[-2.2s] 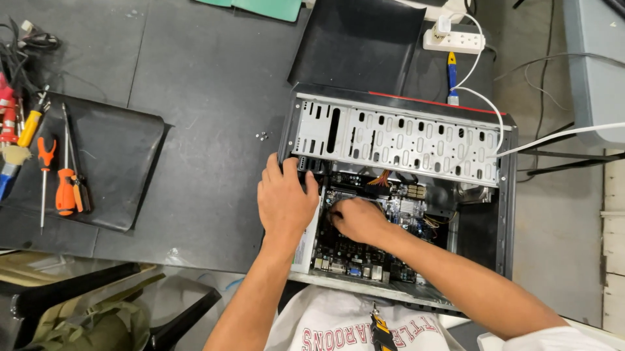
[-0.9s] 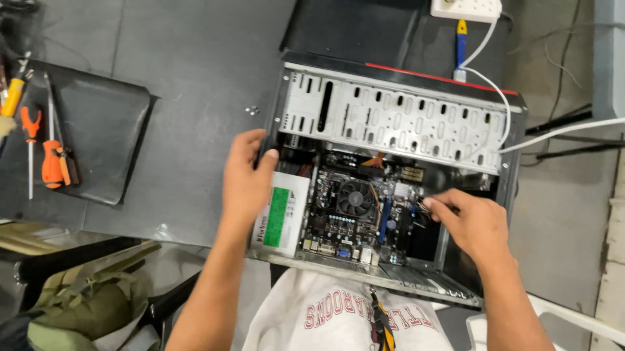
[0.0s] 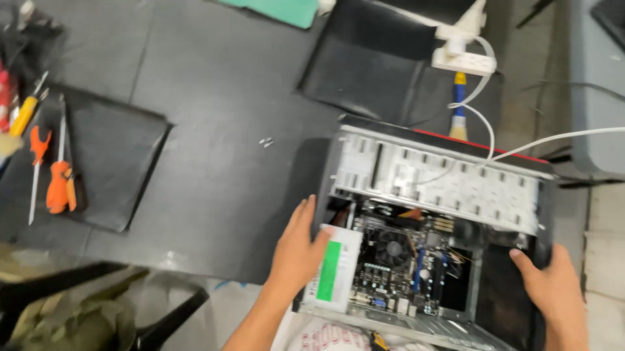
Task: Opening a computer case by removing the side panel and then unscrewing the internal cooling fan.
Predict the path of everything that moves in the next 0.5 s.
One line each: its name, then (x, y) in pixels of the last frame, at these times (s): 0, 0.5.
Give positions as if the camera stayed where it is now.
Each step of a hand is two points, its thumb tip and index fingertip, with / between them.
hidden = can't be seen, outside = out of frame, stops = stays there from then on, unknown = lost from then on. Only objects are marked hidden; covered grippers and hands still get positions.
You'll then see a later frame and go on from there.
left hand: (327, 231)/(310, 197) (310, 224)/(292, 195)
right hand: (513, 251)/(537, 254) (512, 245)/(520, 236)

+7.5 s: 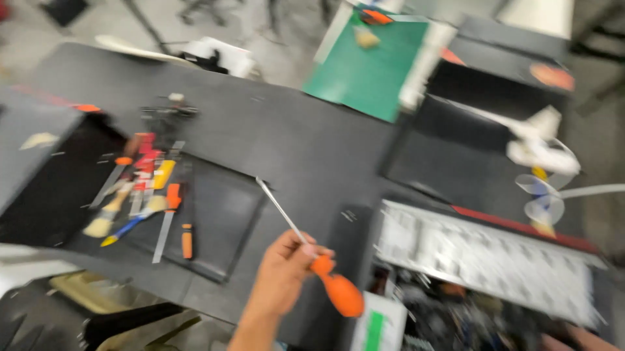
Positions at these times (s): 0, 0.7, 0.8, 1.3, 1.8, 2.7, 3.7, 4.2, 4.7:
large orange-handled screwdriver: (324, 271) outside outside outside outside outside outside outside outside
left hand: (313, 248)/(313, 245) (537, 331)/(535, 311) outside/(557, 332) (499, 344)/(503, 332) (505, 340)/(499, 338) (493, 336)/(492, 333) outside outside outside

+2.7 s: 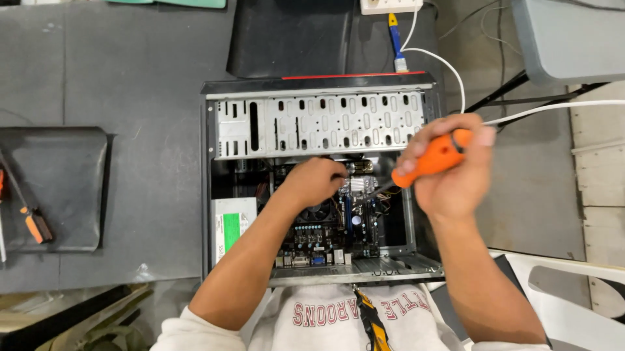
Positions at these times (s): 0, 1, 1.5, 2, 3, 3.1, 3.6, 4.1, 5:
large orange-handled screwdriver: (422, 166) (510, 200) (535, 213) (534, 229) (457, 191) (460, 190) stops
left hand: (344, 181)/(347, 180) (351, 231)/(353, 212) (349, 232)/(346, 228) (351, 242)/(353, 234) (322, 208)/(339, 204) (323, 208)/(339, 207) (331, 213)/(339, 208) (336, 213)/(339, 206) (337, 224)/(328, 223)
right hand: (487, 132)/(440, 135) (613, 183)/(526, 170) outside/(549, 188) (546, 220)/(506, 202) (444, 181)/(441, 186) (447, 181)/(442, 185) (449, 184)/(444, 188) (445, 183)/(441, 187) (442, 180)/(443, 191)

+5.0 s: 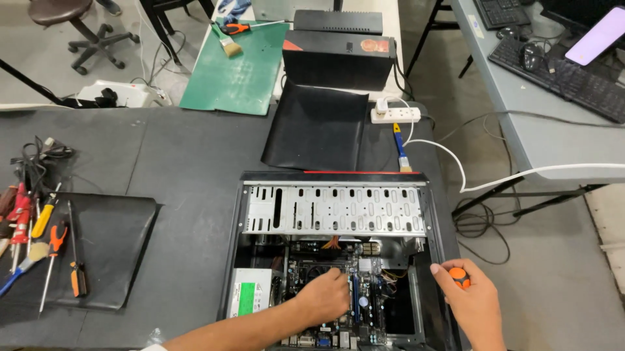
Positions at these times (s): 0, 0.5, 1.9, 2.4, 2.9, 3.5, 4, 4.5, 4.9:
large orange-handled screwdriver: (457, 276) (463, 275) (428, 284) (385, 273) stops
left hand: (343, 302)/(335, 300) (339, 303)/(334, 261) (303, 283)/(295, 292) (302, 286)/(301, 273) (302, 289)/(298, 283) (302, 291)/(295, 292) (306, 282)/(296, 273) (303, 287)/(298, 271) (307, 287)/(298, 271)
right hand: (436, 265)/(440, 276) (442, 263)/(444, 277) (381, 299)/(384, 298) (339, 285)/(343, 283) (350, 283)/(345, 273) (348, 292)/(342, 270) (347, 281)/(345, 275) (351, 277)/(344, 272) (354, 280)/(346, 272)

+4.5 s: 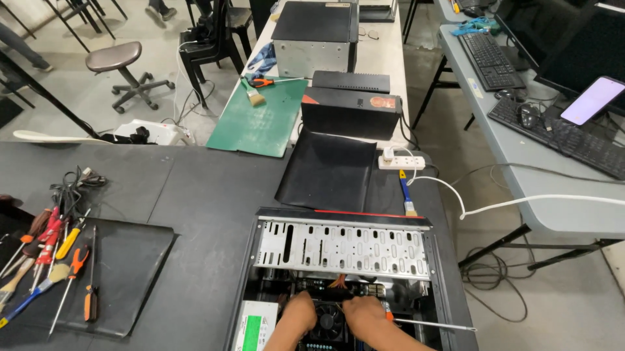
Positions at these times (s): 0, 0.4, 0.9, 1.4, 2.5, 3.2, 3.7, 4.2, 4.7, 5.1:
large orange-handled screwdriver: (393, 318) (393, 317) (396, 319) (401, 317) (465, 318) (443, 281) (426, 264) (407, 250) (392, 269) (380, 272)
black CPU cooling fan: (327, 320) (328, 318) (330, 321) (336, 321) (308, 215) (318, 245) (321, 245) (327, 251) (332, 256) (336, 261)
left hand: (309, 327)/(304, 311) (312, 328)/(304, 310) (318, 322)/(310, 306) (325, 313)/(322, 297) (309, 240)/(302, 204) (295, 231)/(329, 212) (298, 238)/(320, 214) (305, 242)/(328, 224) (312, 244)/(336, 233) (316, 245)/(341, 237)
right hand: (357, 320)/(351, 314) (360, 322)/(352, 315) (355, 331)/(353, 317) (355, 332)/(358, 319) (438, 297)/(444, 293) (508, 284)/(497, 289) (496, 261)/(467, 242) (478, 236)/(447, 219) (458, 279)/(430, 251) (435, 274)/(413, 250)

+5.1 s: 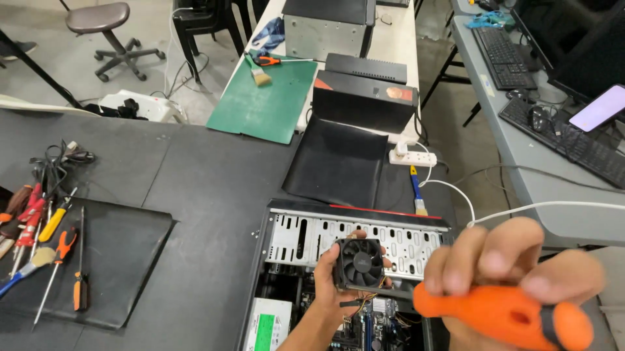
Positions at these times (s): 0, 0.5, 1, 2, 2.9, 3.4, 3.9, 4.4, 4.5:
large orange-handled screwdriver: (483, 310) (487, 302) (480, 265) (470, 203) (477, 211) (497, 255) (500, 239) (494, 247) (477, 235)
black CPU cooling fan: (360, 263) (363, 264) (360, 261) (348, 264) (351, 265) (355, 272) stops
left hand: (340, 245)/(365, 237) (341, 245)/(367, 237) (338, 243)/(363, 236) (324, 249)/(355, 237) (329, 248)/(353, 238) (333, 256)/(358, 246) stops
right hand: (574, 324)/(533, 289) (543, 300)/(539, 282) (522, 290)/(484, 241) (531, 199)/(472, 186) (547, 220)/(527, 160) (623, 273)/(546, 232) (621, 240)/(573, 204) (587, 295)/(567, 221) (567, 255)/(535, 196)

